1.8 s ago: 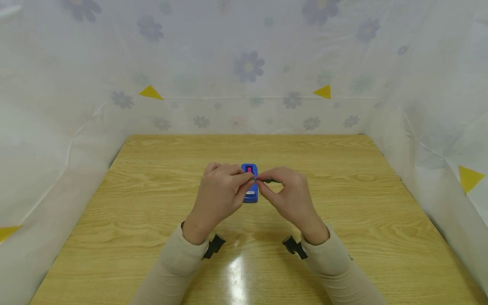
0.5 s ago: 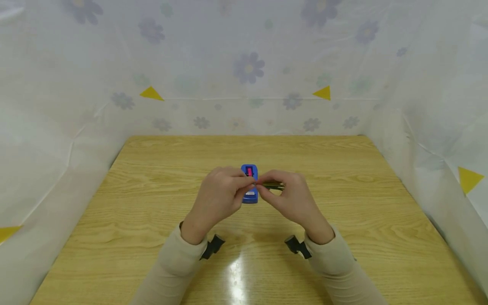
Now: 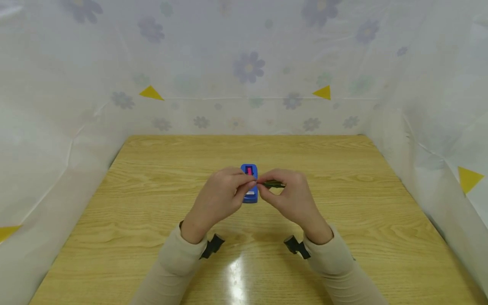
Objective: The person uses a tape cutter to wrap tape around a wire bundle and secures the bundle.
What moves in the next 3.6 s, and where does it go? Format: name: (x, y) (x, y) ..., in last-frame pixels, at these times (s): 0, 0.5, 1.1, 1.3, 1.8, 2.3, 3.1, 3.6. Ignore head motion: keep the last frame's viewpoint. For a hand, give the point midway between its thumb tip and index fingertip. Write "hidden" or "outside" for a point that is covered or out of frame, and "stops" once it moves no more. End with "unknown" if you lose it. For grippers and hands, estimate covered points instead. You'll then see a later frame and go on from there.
bundle of colored wires: (258, 183) (257, 185) (258, 185) (259, 185) (257, 189) (257, 191) (255, 202) (253, 213)
left hand: (258, 185) (258, 187) (259, 185) (259, 186) (254, 191) (252, 195) (248, 205) (247, 215)
right hand: (259, 186) (257, 189) (258, 187) (259, 187) (263, 191) (270, 195) (267, 207) (266, 217)

